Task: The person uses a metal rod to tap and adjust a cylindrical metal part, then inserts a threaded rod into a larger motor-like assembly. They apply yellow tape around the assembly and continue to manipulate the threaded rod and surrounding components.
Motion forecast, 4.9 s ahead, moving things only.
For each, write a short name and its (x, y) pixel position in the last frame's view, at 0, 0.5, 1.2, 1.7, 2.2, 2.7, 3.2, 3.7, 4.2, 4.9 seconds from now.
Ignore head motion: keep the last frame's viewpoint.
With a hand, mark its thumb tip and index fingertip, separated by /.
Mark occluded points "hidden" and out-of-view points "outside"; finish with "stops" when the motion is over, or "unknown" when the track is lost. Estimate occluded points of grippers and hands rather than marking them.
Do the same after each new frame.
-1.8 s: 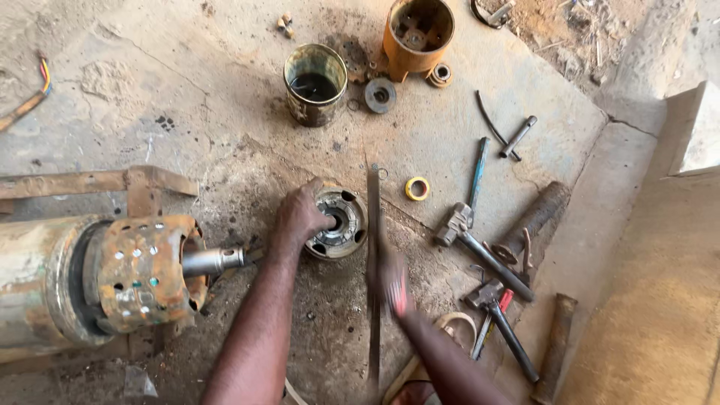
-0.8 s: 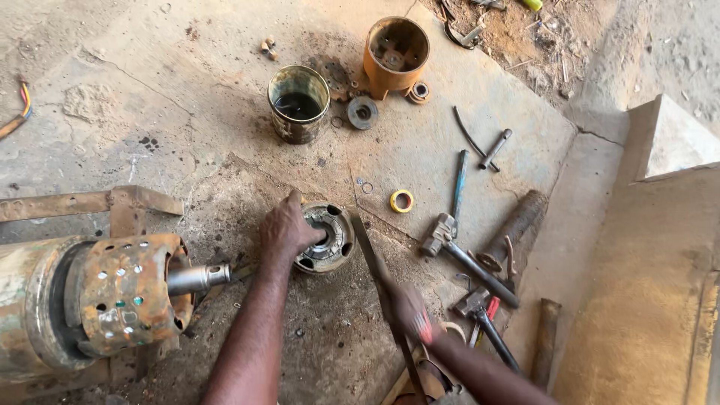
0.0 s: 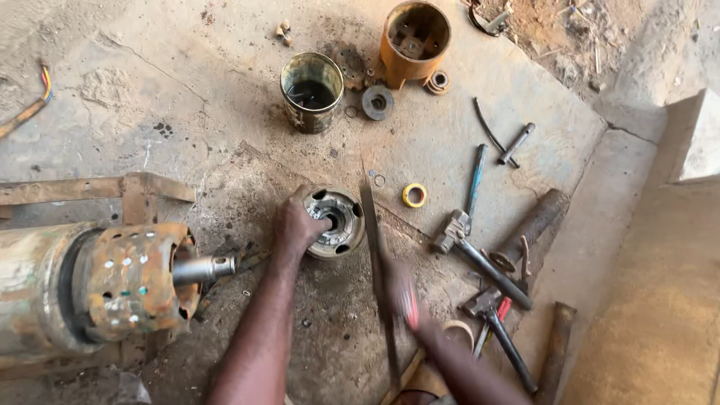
long flat metal file: (380, 281) (379, 312) (375, 216) (375, 223) (370, 232) (373, 274) (367, 303) (374, 306) (371, 244) (379, 246)
orange cylindrical bearing housing: (332, 224) (328, 218) (331, 209) (334, 221) (329, 219) (336, 223) (328, 213) (329, 219) (324, 217) (326, 212)
left hand: (332, 223)/(315, 184) (328, 222)/(317, 178) (327, 209)/(304, 177) (332, 214)/(327, 181) (330, 212)/(334, 178) (333, 218)/(291, 187) (324, 213)/(307, 175) (326, 215)/(316, 171) (321, 217)/(308, 164) (322, 206)/(272, 179)
right hand: (378, 249)/(377, 217) (377, 272)/(384, 236) (371, 195)/(371, 192) (376, 208)/(390, 179) (368, 220)/(374, 195) (374, 237)/(383, 206) (374, 266)/(378, 237) (371, 258)/(384, 219) (369, 219)/(371, 184) (367, 223)/(371, 193)

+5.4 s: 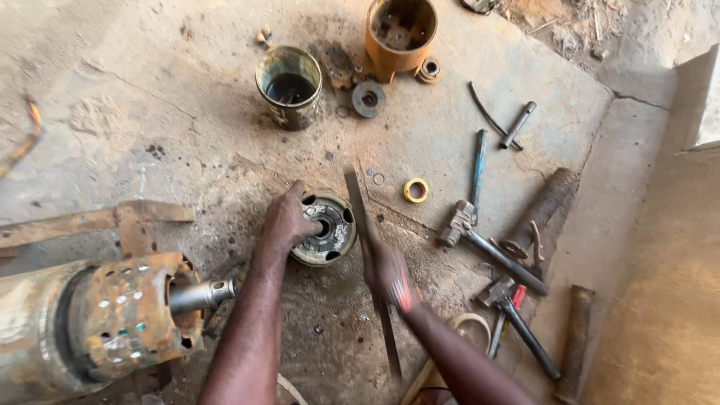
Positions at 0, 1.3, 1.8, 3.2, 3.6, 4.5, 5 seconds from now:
long flat metal file: (374, 273) (381, 235) (383, 239) (383, 271) (369, 234) (371, 224) (361, 171)
left hand: (323, 225)/(300, 177) (328, 220)/(315, 180) (325, 212)/(293, 173) (328, 220)/(319, 174) (321, 210)/(268, 177) (324, 218)/(322, 178) (301, 175)/(302, 171)
right hand: (367, 236)/(367, 205) (370, 216)/(373, 186) (370, 214)/(370, 185) (370, 244)/(372, 214) (362, 208)/(366, 176) (364, 198)/(364, 167) (363, 171)/(344, 155)

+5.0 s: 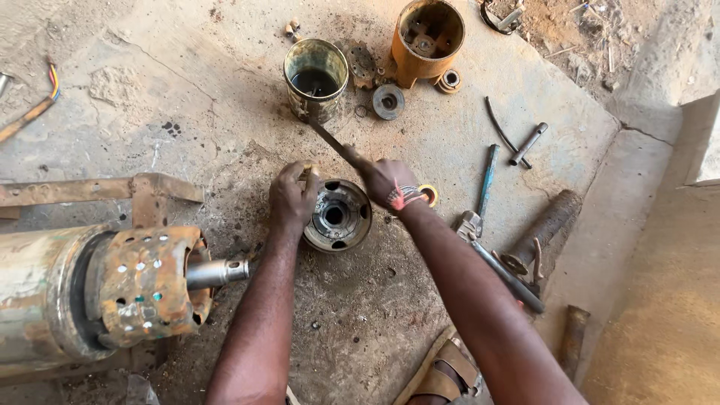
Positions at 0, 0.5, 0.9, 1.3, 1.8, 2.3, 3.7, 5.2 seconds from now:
long flat metal file: (367, 173) (389, 192) (399, 206) stops
orange cylindrical bearing housing: (335, 214) (357, 241) (347, 271) (356, 285) (346, 225) (354, 218) (377, 200) (377, 200)
left hand: (313, 171)/(313, 167) (366, 217)/(366, 215) (324, 241)/(291, 256) (333, 251)/(319, 252) (312, 238)/(308, 220) (341, 233)/(307, 218) outside outside
right hand: (373, 172)/(356, 155) (393, 221)/(366, 229) (358, 260)/(380, 237) (378, 251)/(386, 233) (391, 237)/(390, 214) (372, 241)/(392, 204) (304, 361)/(300, 334) (254, 278)/(229, 252)

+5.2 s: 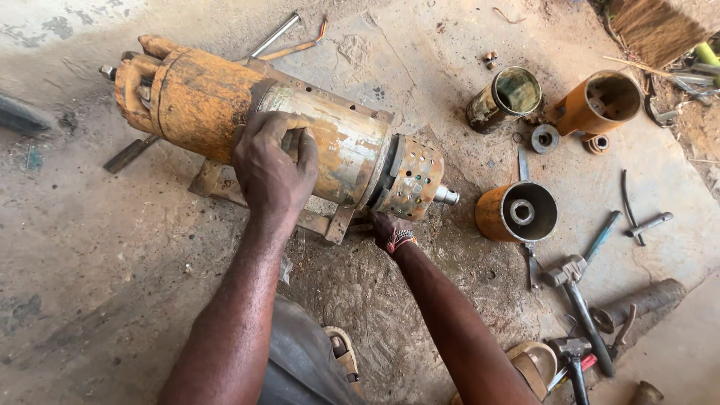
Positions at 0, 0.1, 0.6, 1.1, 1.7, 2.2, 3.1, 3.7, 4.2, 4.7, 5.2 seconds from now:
flat metal strap with threaded rod end: hidden hidden (423, 268) (419, 253) (515, 191) (423, 192) (411, 188) (416, 187) (419, 187) (400, 163) (369, 50)
bunch of metal straps with threaded ends: (366, 226) (366, 226) (421, 256) (421, 249) (412, 249) stops
left hand: (303, 138)/(294, 129) (302, 136)/(294, 128) (387, 185)/(381, 180) (412, 262)/(422, 230) (389, 192)/(386, 181) (386, 180)/(361, 153) (364, 171)/(358, 159) (350, 172)/(361, 162) (367, 171)/(360, 158) (432, 217)/(434, 184) (377, 77)/(363, 103)
right hand: (381, 234)/(370, 207) (378, 235)/(368, 205) (412, 255)/(411, 248) (416, 244)/(417, 233) (507, 192)/(489, 186) (471, 199)/(467, 196) (461, 201)/(462, 201) (460, 197)/(460, 202) (482, 204)/(473, 202) (514, 213)/(499, 208) (506, 196)/(510, 182)

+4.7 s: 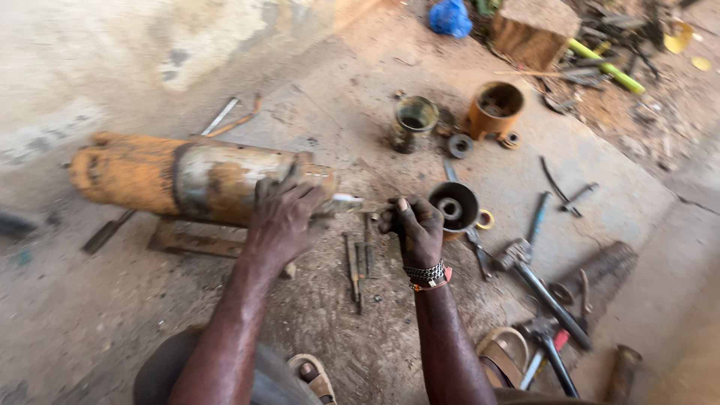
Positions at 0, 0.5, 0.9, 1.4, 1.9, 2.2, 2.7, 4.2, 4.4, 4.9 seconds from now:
flat metal strap with threaded rod end: (290, 186) (254, 111) (272, 119) (280, 123) (273, 118) (274, 113) (274, 115) (262, 114) stops
small dark grease brush: hidden hidden (432, 123) (432, 123) (439, 126) (457, 133) (449, 133) (375, 192) (358, 204) (373, 210)
left hand: (331, 223)/(324, 196) (265, 129)/(263, 151) (270, 144)/(263, 160) (273, 157)/(263, 169) (269, 150)/(255, 161) (267, 153)/(258, 159) (269, 151)/(257, 157) (256, 141)/(252, 149) (258, 146)/(251, 151) (260, 146)/(251, 151)
right hand: (399, 204)/(389, 204) (423, 199)/(425, 187) (429, 120)/(437, 119) (445, 121)/(451, 126) (450, 121)/(456, 128) (470, 133)/(474, 133) (459, 141)/(459, 138) (393, 194)/(392, 189) (355, 205)/(356, 202) (365, 209)/(363, 209)

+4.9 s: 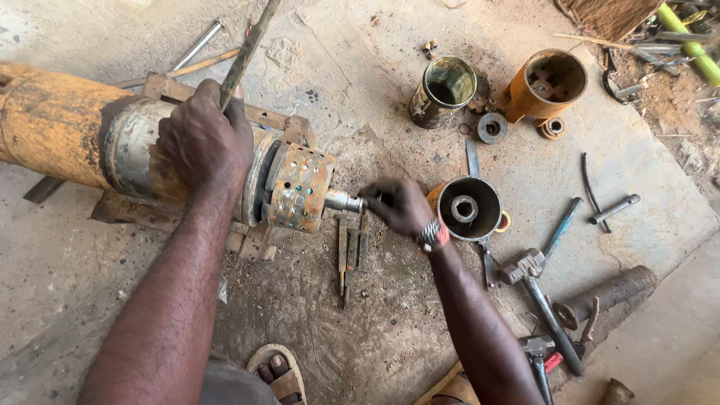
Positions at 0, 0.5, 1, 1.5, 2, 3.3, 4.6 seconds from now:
flat metal strap with threaded rod end: (246, 54) (246, 54) (247, 54) (251, 50) (252, 55) (255, 47) (298, 172)
small dark grease brush: (374, 200) (354, 205) (356, 220) (354, 203) (345, 185) (364, 214) hidden
left hand: (235, 103)/(222, 108) (234, 102)/(223, 111) (237, 98)/(225, 109) (239, 97)/(225, 107) (238, 104)/(227, 108) (240, 100)/(229, 109) (317, 167)/(309, 163)
right hand: (364, 198)/(361, 196) (363, 213)/(366, 214) (367, 228)/(370, 227) (346, 203)/(351, 203) (344, 179)/(347, 178) (383, 223)/(387, 226) (408, 176)/(441, 124)

